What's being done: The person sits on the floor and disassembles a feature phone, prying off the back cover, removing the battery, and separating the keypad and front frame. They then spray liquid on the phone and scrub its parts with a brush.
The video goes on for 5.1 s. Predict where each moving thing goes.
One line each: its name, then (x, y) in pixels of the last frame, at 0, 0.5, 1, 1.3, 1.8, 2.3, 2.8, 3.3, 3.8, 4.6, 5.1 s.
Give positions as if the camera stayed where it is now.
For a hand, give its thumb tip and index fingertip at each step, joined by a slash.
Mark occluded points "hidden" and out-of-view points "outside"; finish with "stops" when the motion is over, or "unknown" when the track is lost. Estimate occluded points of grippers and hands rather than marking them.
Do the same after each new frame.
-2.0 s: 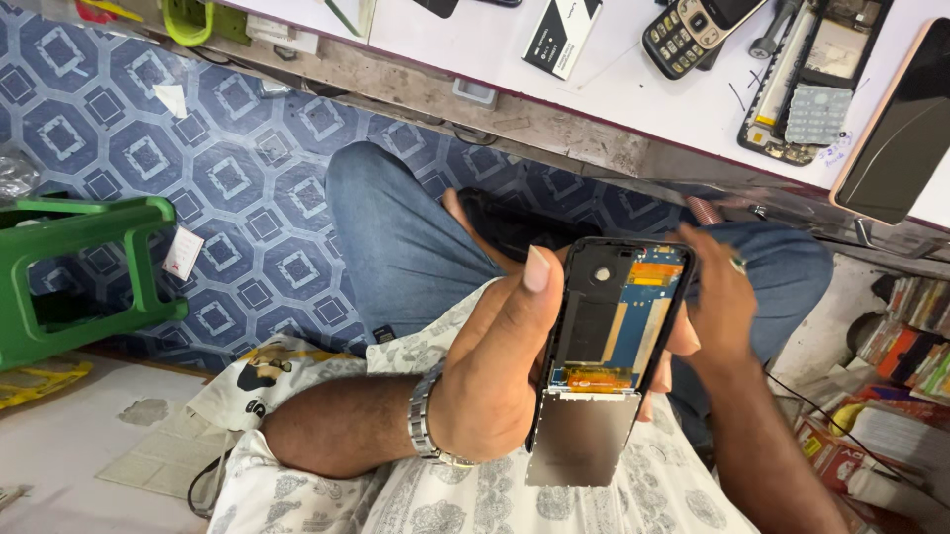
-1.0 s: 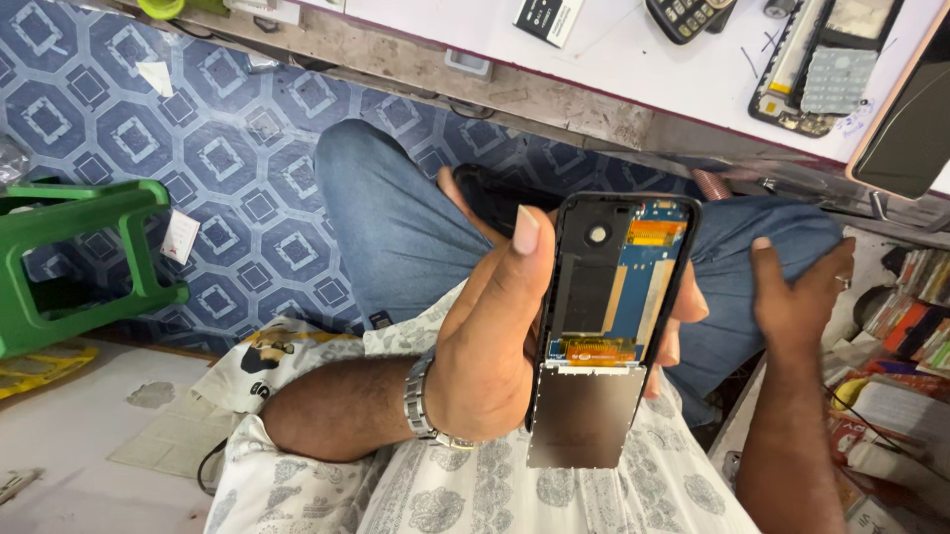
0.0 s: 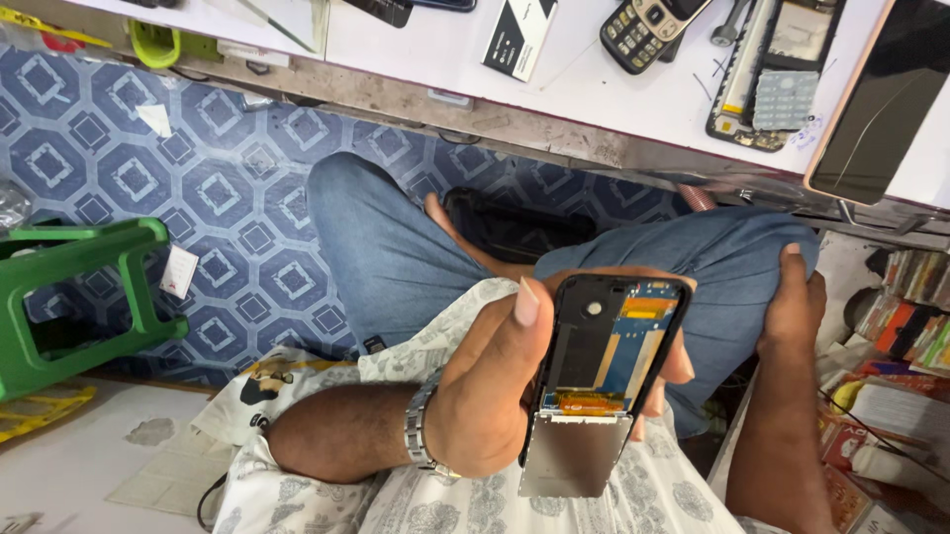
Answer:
opened black feature phone with loose display: (598, 381) (604, 404) (605, 419) (605, 419) (606, 415) (599, 386) (605, 396) (604, 399) (617, 407) (598, 417) (583, 337)
left hand: (520, 278)/(669, 294) (529, 306)/(672, 326) (529, 339)/(668, 337) (533, 341)/(670, 339) (534, 334)/(669, 328) (512, 295)/(651, 306) (520, 314)/(653, 294) (521, 308)/(663, 303) (533, 326)/(674, 304) (552, 339)/(632, 275) (453, 255)/(594, 276)
right hand: (798, 224)/(789, 233) (797, 227)/(790, 238) (795, 224)/(788, 237) (796, 226)/(789, 239) (795, 227)/(789, 239) (796, 226)/(789, 238) (800, 223)/(790, 231) (801, 232)/(814, 232) (765, 246)/(819, 241) (700, 356)/(706, 309) (719, 327)/(683, 266)

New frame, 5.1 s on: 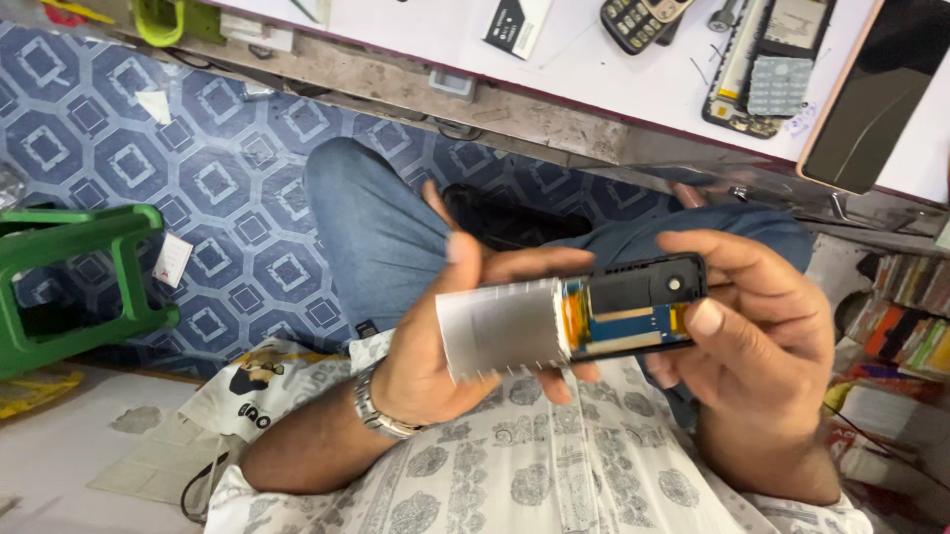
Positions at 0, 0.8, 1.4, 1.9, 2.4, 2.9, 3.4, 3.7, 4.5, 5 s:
opened black feature phone with loose display: (576, 316) (530, 333) (551, 367) (551, 370) (557, 370) (561, 368) (562, 359) (569, 352) stops
left hand: (448, 231)/(588, 258) (417, 343)/(574, 225) (456, 402)/(599, 261) (471, 416)/(593, 268) (490, 431)/(592, 251) (515, 443)/(592, 249) (523, 439)/(586, 248) (526, 447)/(588, 250) (524, 457)/(598, 255) (529, 444)/(592, 249)
right hand: (711, 306)/(676, 247) (627, 449)/(627, 371) (623, 405)/(644, 382) (587, 392)/(608, 371) (583, 395)/(623, 373) (594, 384)/(619, 364) (602, 366)/(623, 346) (599, 371)/(620, 348) (613, 364)/(632, 361) (590, 391)/(617, 388)

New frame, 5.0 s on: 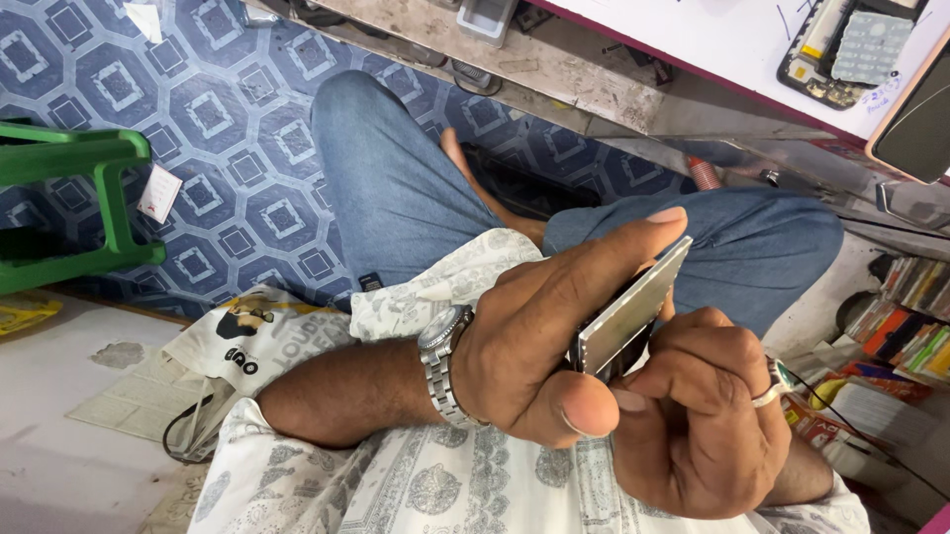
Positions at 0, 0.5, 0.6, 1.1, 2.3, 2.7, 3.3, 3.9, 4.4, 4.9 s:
opened black feature phone with loose display: (626, 326) (607, 303) (592, 289) (525, 237) (563, 200) (534, 192) (424, 221) (435, 224) (441, 230) (437, 237)
left hand: (573, 419)/(650, 211) (565, 355)/(625, 185) (555, 342)/(615, 178) (447, 241)/(559, 148) (474, 141)/(610, 86) (426, 120)/(580, 71) (310, 171)/(452, 119) (324, 175)/(465, 125) (331, 183)/(471, 129) (324, 192)/(464, 133)
right hand: (614, 366)/(645, 365) (605, 366)/(626, 363) (599, 362)/(622, 358) (584, 346)/(603, 333) (592, 287)/(619, 281) (682, 226)/(704, 220) (639, 67)/(660, 85) (644, 62)/(664, 75) (646, 57)/(666, 71) (655, 48)/(689, 68)

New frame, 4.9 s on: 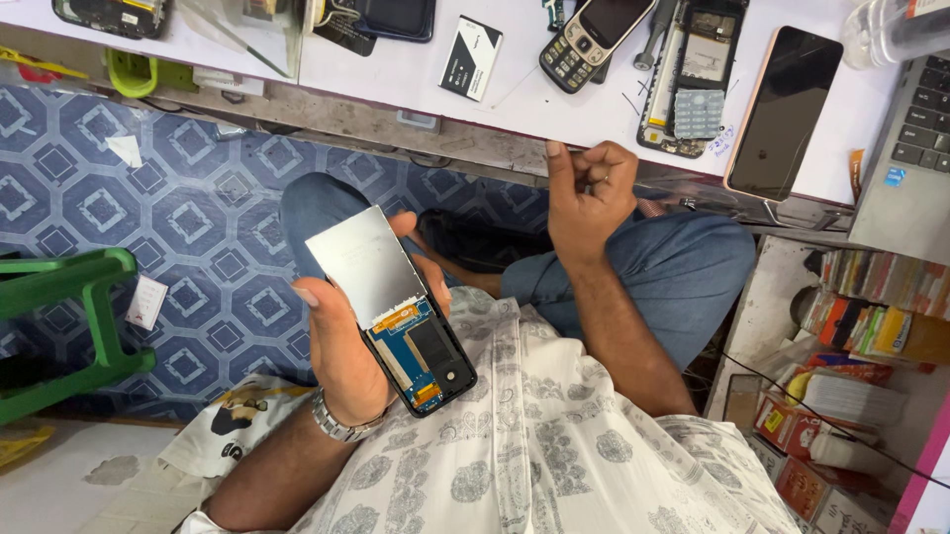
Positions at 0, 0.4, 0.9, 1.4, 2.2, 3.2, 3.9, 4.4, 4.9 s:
opened black feature phone with loose display: (392, 309) (394, 311) (401, 311) (397, 310) (396, 309) (392, 308) (401, 310) (403, 313) (434, 296)
left hand: (289, 290)/(405, 219) (293, 292)/(410, 221) (302, 294)/(419, 223) (302, 293)/(414, 223) (299, 293)/(414, 223) (295, 292)/(412, 222) (305, 291)/(422, 225) (307, 297)/(423, 228) (347, 277)/(453, 213)
right hand: (554, 125)/(584, 136) (584, 149)/(602, 155) (583, 149)/(586, 139) (584, 152)/(585, 148) (568, 152)/(580, 159) (570, 145)/(594, 157) (551, 141)/(585, 176) (544, 138)/(585, 183) (585, 284)/(579, 301)

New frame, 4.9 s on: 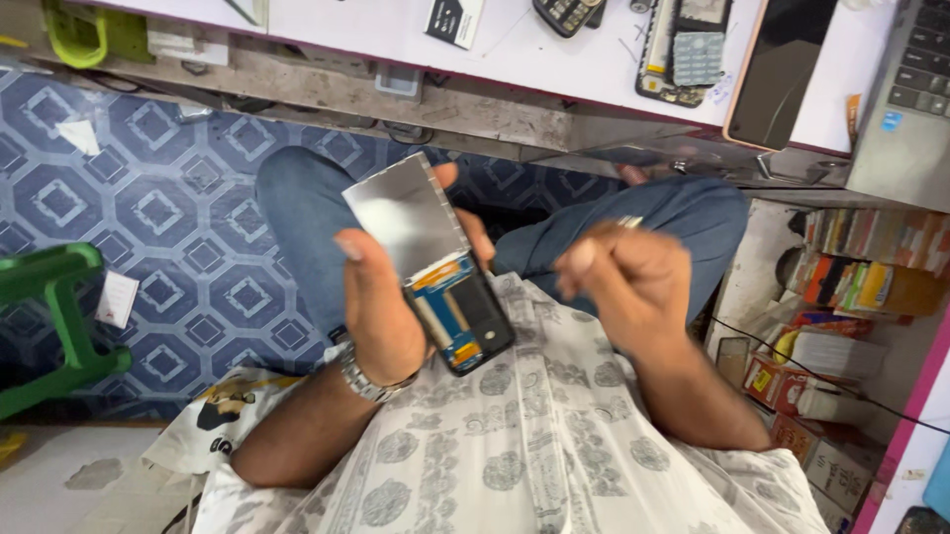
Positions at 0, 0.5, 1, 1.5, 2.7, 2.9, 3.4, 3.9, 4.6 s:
opened black feature phone with loose display: (430, 263) (460, 273) (477, 272) (494, 269) (525, 328) (508, 326) (532, 385) (546, 392) (556, 384)
left hand: (337, 242)/(445, 176) (364, 252)/(485, 179) (374, 233)/(507, 178) (382, 232)/(517, 180) (482, 251)/(573, 276) (463, 270)/(540, 228) (488, 410)/(521, 279) (507, 459)/(538, 317) (519, 470)/(557, 326)
right hand: (582, 247)/(576, 266) (556, 359)/(541, 338) (576, 358)/(562, 338) (566, 369)/(556, 357) (567, 224)/(542, 238) (611, 242)/(588, 234) (583, 344)/(601, 317) (569, 370)/(603, 350) (566, 365)/(606, 361)

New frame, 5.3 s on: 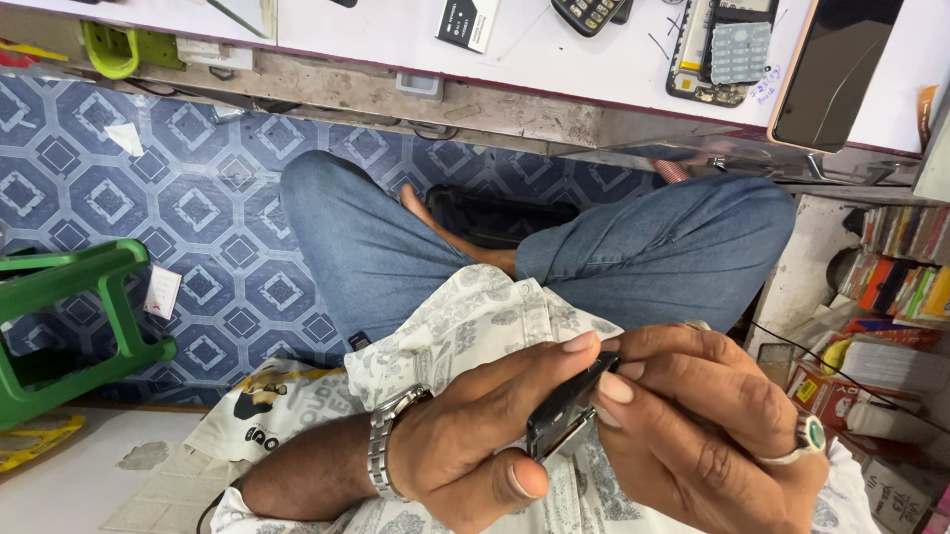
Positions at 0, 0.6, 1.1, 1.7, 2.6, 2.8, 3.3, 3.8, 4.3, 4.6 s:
opened black feature phone with loose display: (568, 408) (561, 412) (567, 407) (567, 388) (564, 378) (566, 377) (567, 378) (566, 369) (565, 369) (570, 361)
left hand: (527, 490)/(574, 347) (512, 465)/(567, 324) (527, 467)/(568, 309) (550, 452)/(565, 299) (552, 425)/(564, 276) (549, 423)/(563, 276) (553, 422)/(569, 279) (551, 408)/(568, 269) (549, 411)/(565, 272) (557, 429)/(565, 271)
right hand: (589, 376)/(622, 378) (593, 397)/(623, 386) (602, 370)/(645, 343) (610, 339)/(614, 303) (599, 333)/(607, 289) (595, 335)/(605, 288) (598, 335)/(608, 287) (605, 323)/(604, 281) (606, 326)/(606, 280) (609, 317)/(627, 311)

